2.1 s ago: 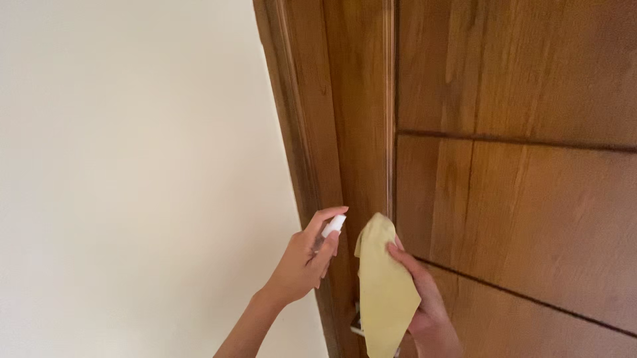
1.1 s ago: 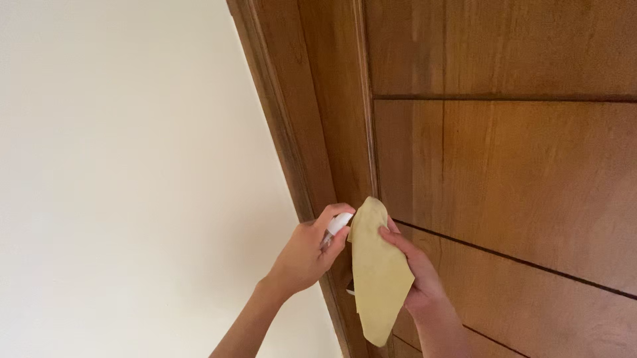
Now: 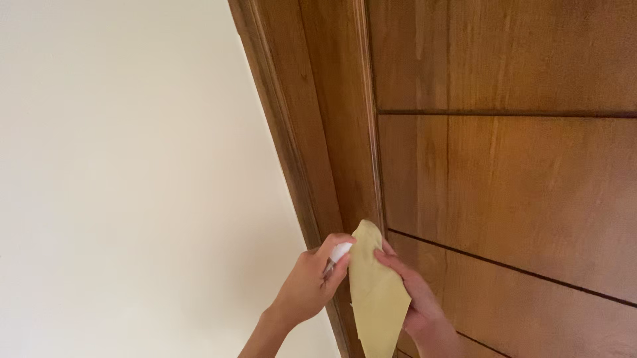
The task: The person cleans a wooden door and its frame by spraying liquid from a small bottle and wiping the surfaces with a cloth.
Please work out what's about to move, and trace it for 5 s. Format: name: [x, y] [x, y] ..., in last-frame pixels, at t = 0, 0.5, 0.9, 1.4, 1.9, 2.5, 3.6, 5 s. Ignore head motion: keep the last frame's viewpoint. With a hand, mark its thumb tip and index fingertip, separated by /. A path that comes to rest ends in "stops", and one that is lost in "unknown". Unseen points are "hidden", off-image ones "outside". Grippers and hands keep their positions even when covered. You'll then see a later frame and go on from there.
small clear spray bottle with white nozzle: [327, 267] [250, 168] outside outside outside outside outside outside
yellow cleaning cloth: [376, 291] [359, 206] [319, 17] outside outside outside outside outside
left hand: [348, 260]/[351, 245] [268, 158]/[265, 143] outside outside outside outside outside outside
right hand: [380, 251]/[371, 236] [365, 180]/[364, 174] outside outside outside outside outside outside

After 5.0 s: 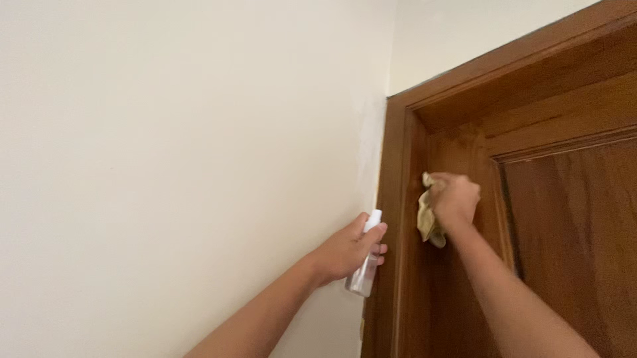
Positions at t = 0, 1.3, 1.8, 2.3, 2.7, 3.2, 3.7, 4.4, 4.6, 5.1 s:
small clear spray bottle with white nozzle: [366, 255] [353, 296] [356, 298] [355, 297] [357, 301] [360, 299] [352, 301] [350, 303] stops
yellow cleaning cloth: [429, 212] [409, 242] [398, 232] [411, 243] [392, 248] [411, 236] [410, 266] [410, 285] [402, 249] [409, 300]
left hand: [382, 225]/[381, 230] [371, 275]/[358, 269] [371, 279]/[360, 278] [371, 278]/[359, 275] [372, 281]/[359, 280] [371, 279]/[358, 282] [365, 278]/[360, 277] [363, 277]/[360, 280] [364, 276]/[356, 285] [360, 281]/[358, 280]
right hand: [433, 188]/[431, 175] [420, 231]/[421, 220] [409, 228]/[408, 224] [415, 222]/[412, 211] [400, 249]/[392, 241] [419, 214]/[410, 202] [418, 254]/[412, 242] [416, 267]/[410, 254] [406, 233]/[400, 220] [415, 287]/[408, 278]

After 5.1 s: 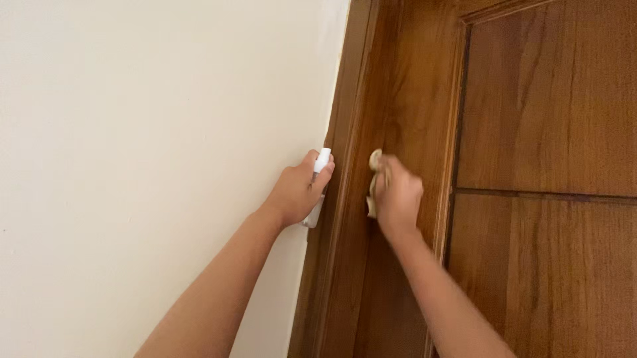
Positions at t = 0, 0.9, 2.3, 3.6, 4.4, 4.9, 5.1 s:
small clear spray bottle with white nozzle: [317, 189] [318, 187] [304, 221] [304, 260] [297, 285] outside outside
yellow cleaning cloth: [376, 183] [376, 189] [368, 222] [353, 232] [400, 332] outside outside
left hand: [330, 167]/[328, 166] [331, 167]/[327, 168] [318, 203]/[310, 197] [321, 229]/[307, 238] [318, 259]/[315, 264] outside outside
right hand: [384, 171]/[378, 163] [383, 172]/[383, 161] [377, 202]/[377, 181] [363, 223]/[360, 209] [400, 293]/[397, 276] outside outside

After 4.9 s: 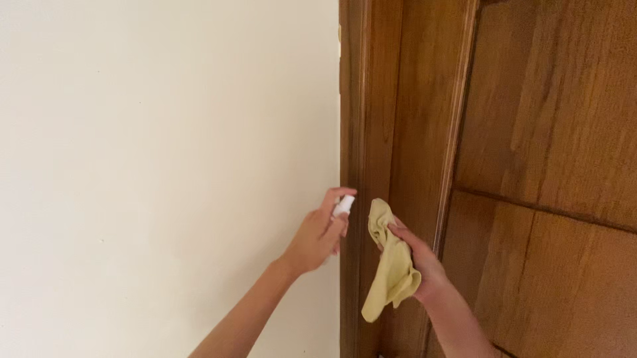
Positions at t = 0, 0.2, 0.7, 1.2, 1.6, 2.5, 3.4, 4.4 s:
small clear spray bottle with white nozzle: [335, 225] [344, 255] [373, 291] [392, 304] [393, 312] [369, 316] [355, 308] outside
yellow cleaning cloth: [390, 262] [402, 296] [423, 343] [436, 356] outside outside outside outside
left hand: [341, 216]/[352, 193] [357, 242]/[364, 220] [393, 287]/[398, 266] [417, 301]/[418, 283] [418, 308]/[419, 291] [391, 311]/[391, 295] [375, 300]/[376, 279] outside
right hand: [392, 226]/[385, 216] [405, 257]/[394, 250] [429, 298]/[420, 283] [444, 312]/[433, 295] [442, 318]/[431, 301] [414, 318]/[404, 301] [398, 315]/[386, 298] outside

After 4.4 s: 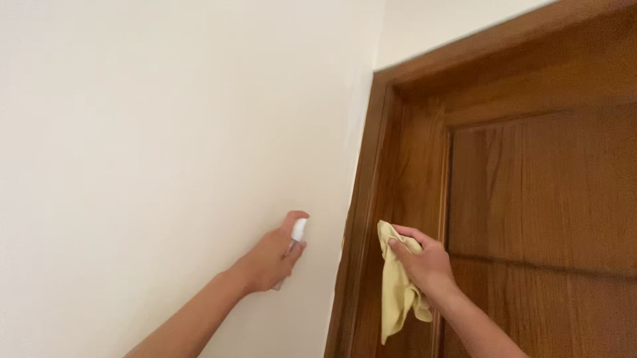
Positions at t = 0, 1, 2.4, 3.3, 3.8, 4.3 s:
small clear spray bottle with white nozzle: [289, 253] [332, 188] [332, 198] [332, 224] stops
yellow cleaning cloth: [399, 281] [380, 179] [376, 155] [356, 184] [368, 168] [363, 227]
left hand: [304, 243]/[306, 221] [345, 181]/[346, 161] [344, 191]/[347, 171] [344, 222]/[347, 200] stops
right hand: [392, 243]/[391, 231] [378, 156]/[368, 151] [376, 135]/[367, 135] [360, 159]/[353, 159] [372, 146]/[364, 133] [370, 198]/[356, 201]

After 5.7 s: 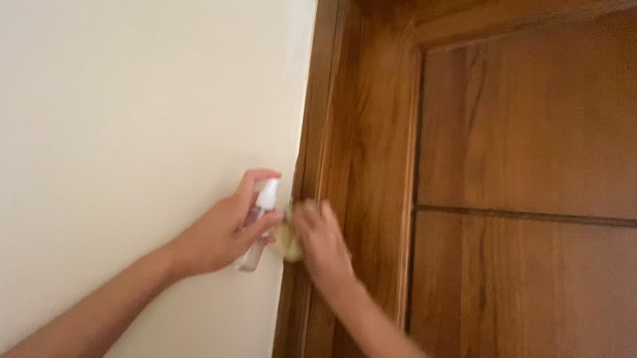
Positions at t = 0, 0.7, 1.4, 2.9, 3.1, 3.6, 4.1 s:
small clear spray bottle with white nozzle: [259, 226] [331, 303] outside hidden hidden hidden hidden
yellow cleaning cloth: [289, 237] [462, 340] hidden hidden hidden hidden hidden
left hand: [276, 215]/[279, 179] [357, 296]/[358, 252] outside unknown
right hand: [304, 235]/[294, 224] [464, 300]/[450, 276] unknown

